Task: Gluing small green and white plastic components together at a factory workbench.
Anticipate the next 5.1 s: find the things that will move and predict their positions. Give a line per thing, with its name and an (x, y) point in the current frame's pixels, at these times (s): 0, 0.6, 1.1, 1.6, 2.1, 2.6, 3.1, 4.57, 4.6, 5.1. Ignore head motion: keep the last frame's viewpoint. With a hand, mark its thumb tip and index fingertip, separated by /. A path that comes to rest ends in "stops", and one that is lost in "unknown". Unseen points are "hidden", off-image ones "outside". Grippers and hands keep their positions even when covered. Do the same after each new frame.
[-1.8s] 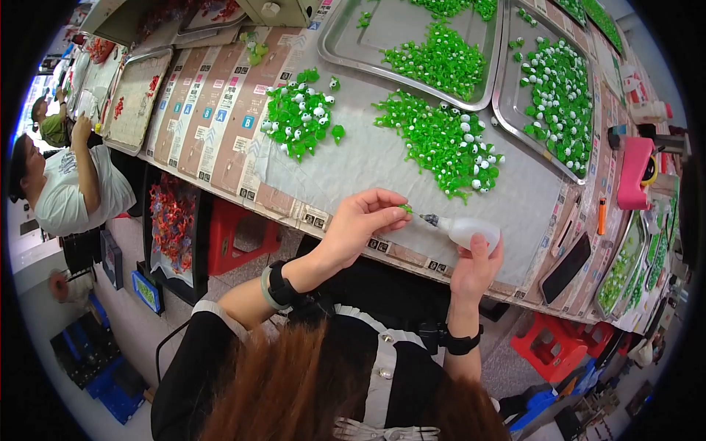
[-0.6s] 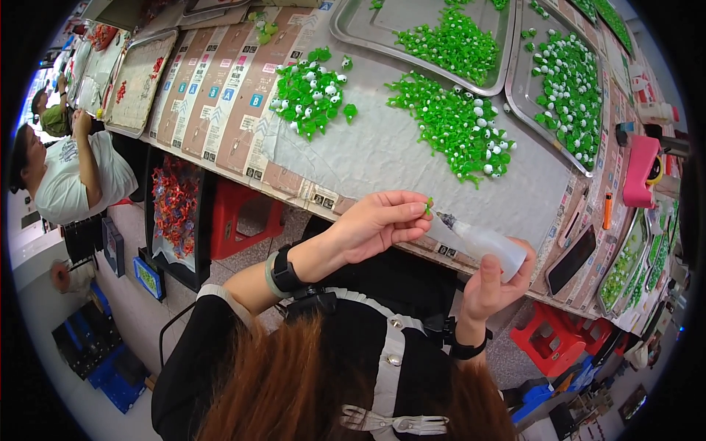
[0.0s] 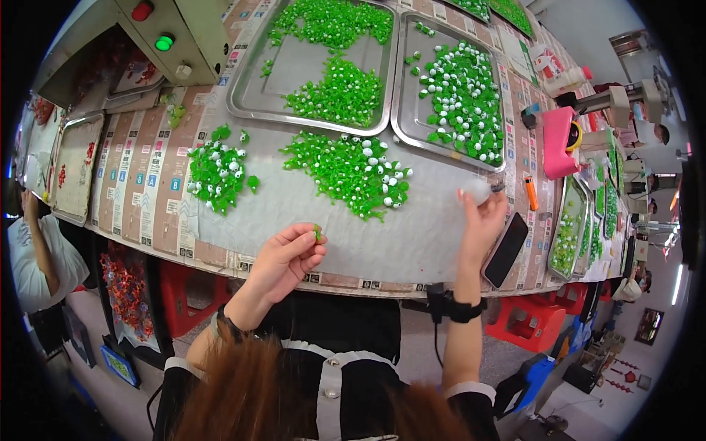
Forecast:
translucent glue bottle: (480, 191) (469, 180) stops
small green plastic toy body: (318, 233) (310, 227) (310, 224) (312, 217) (305, 222) (349, 233) (358, 244) (361, 253) (361, 253) (358, 248)
white and green plastic toy head: hidden hidden (390, 221) (382, 232) (369, 250) (385, 241) (370, 245) (372, 250) (372, 251) (366, 247)
left hand: (307, 236)/(313, 230) (302, 225)/(307, 220) (303, 226)/(310, 223) (306, 220)/(310, 214) (298, 223)/(306, 212) (337, 232)/(344, 225) (346, 245)/(353, 236) (358, 257)/(365, 247) (358, 257)/(365, 247) (354, 252)/(361, 244)
right hand: (467, 197)/(486, 187) (387, 205)/(390, 192) (389, 226)/(393, 215) (543, 256)/(540, 255) (370, 264)/(365, 244) (390, 246)/(385, 229) (376, 251)/(375, 236) (379, 252)/(378, 247) (380, 252)/(377, 247) (375, 246)/(371, 246)

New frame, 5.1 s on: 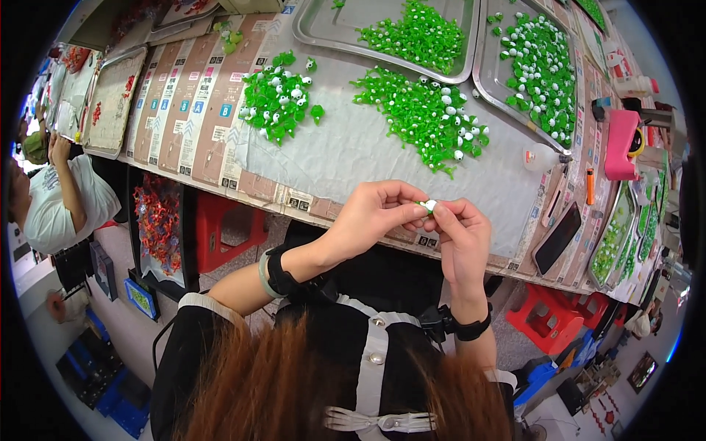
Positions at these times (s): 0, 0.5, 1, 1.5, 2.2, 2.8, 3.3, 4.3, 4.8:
small green plastic toy body: (424, 206) (429, 217) (428, 224) (393, 214) (427, 213) (428, 197) (431, 201) (316, 112) (316, 112)
white and green plastic toy head: (431, 206) (438, 216) (436, 221) (404, 213) (434, 208) (436, 195) (438, 197) (329, 113) (329, 113)
left hand: (419, 209)/(427, 203) (424, 220)/(430, 206) (420, 226)/(430, 211) (400, 219)/(405, 209) (418, 216)/(426, 201) (420, 201)/(427, 186) (423, 209)/(425, 200) (403, 146)/(401, 139) (395, 157)/(402, 147)
right hand: (441, 208)/(437, 206) (445, 220)/(444, 215) (442, 227)/(444, 220) (424, 221)/(418, 215) (440, 214)/(439, 209) (444, 200)/(443, 191) (450, 198)/(441, 189) unknown

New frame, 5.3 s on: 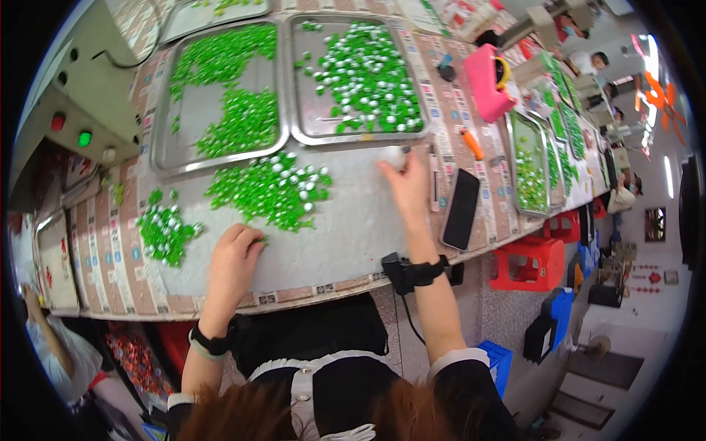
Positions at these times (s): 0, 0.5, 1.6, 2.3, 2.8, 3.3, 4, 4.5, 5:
translucent glue bottle: (393, 158) (337, 242) (334, 271) (341, 274) (339, 278) (341, 278) (397, 172) stops
small green plastic toy body: (265, 239) (273, 246) (280, 256) (279, 258) hidden hidden (264, 250) (277, 253) (296, 259)
white and green plastic toy head: hidden hidden hidden hidden hidden hidden hidden (337, 200) (314, 257)
left hand: (262, 244)/(259, 237) (258, 250)/(269, 241) (264, 260)/(276, 257) (266, 263)/(274, 251) unknown
right hand: (383, 166)/(398, 152) (341, 253)/(344, 227) (336, 283)/(360, 253) (348, 285)/(369, 258) (336, 291)/(363, 263) (338, 290)/(361, 265) (405, 177)/(428, 166) (341, 206)/(337, 200) (321, 261)/(315, 244)

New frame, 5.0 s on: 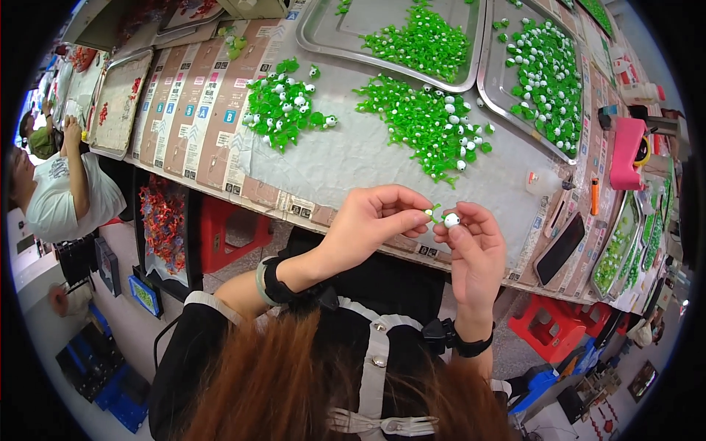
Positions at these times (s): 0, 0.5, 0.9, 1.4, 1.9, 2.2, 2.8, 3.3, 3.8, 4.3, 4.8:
small green plastic toy body: (432, 213) (432, 226) (431, 236) (435, 232) (451, 236) (453, 234) (447, 216) (431, 210) (416, 206) (410, 196) (417, 192)
white and green plastic toy head: (451, 220) (441, 225) (439, 234) (444, 233) (460, 236) (463, 233) (457, 214) (437, 210) (423, 206) (417, 199) (423, 194)
left hand: (419, 216)/(426, 207) (418, 227)/(424, 216) (416, 237)/(425, 228) (423, 237)/(434, 224) (438, 240)/(447, 227) (436, 235)/(453, 220) (439, 227)/(453, 209) (426, 216)/(435, 203) (415, 210)/(419, 200) (409, 201)/(413, 191) (413, 199)/(418, 190)
right hand: (457, 228)/(458, 208) (446, 235)/(451, 222) (440, 244)/(445, 235) (447, 244)/(450, 236) (458, 248)/(466, 242) (461, 244)/(469, 236) (464, 223)/(461, 215) (446, 216)/(443, 212) (431, 210)/(427, 205) (425, 202)/(420, 198) (429, 197)/(424, 192)

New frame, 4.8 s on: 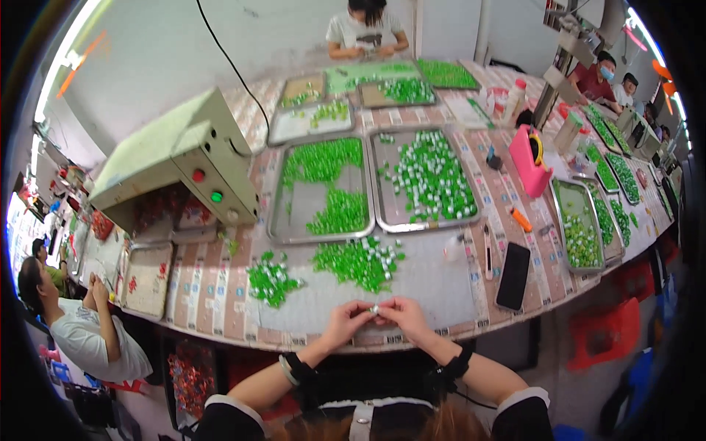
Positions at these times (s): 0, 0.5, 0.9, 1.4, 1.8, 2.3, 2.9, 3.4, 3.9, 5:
right hand: (379, 309)/(376, 309) (373, 317)/(368, 316) (371, 312)/(368, 312) (373, 310)/(370, 310) (375, 307)/(372, 307) (375, 306)/(373, 305) (379, 321)/(375, 321) (378, 314)/(374, 313) (376, 310)/(372, 308) (391, 305)/(391, 302)

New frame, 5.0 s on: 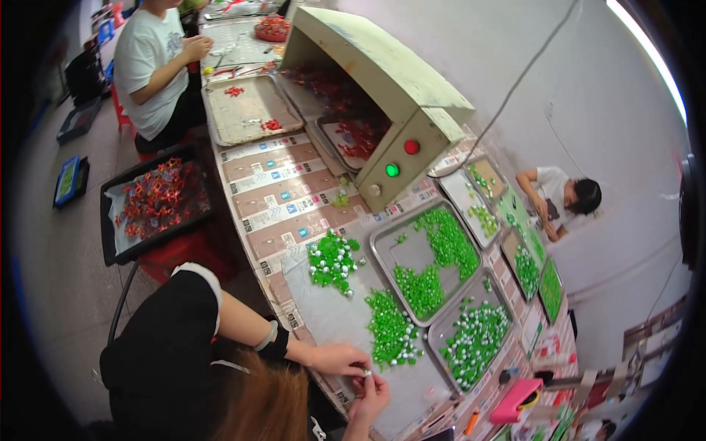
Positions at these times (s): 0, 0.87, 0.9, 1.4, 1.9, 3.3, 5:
right hand: (372, 376)/(373, 374) (372, 377)/(368, 374) (373, 376)/(369, 373) (375, 374)/(376, 369) (379, 375)/(379, 371) (356, 376)/(362, 371) (364, 382)/(366, 377)

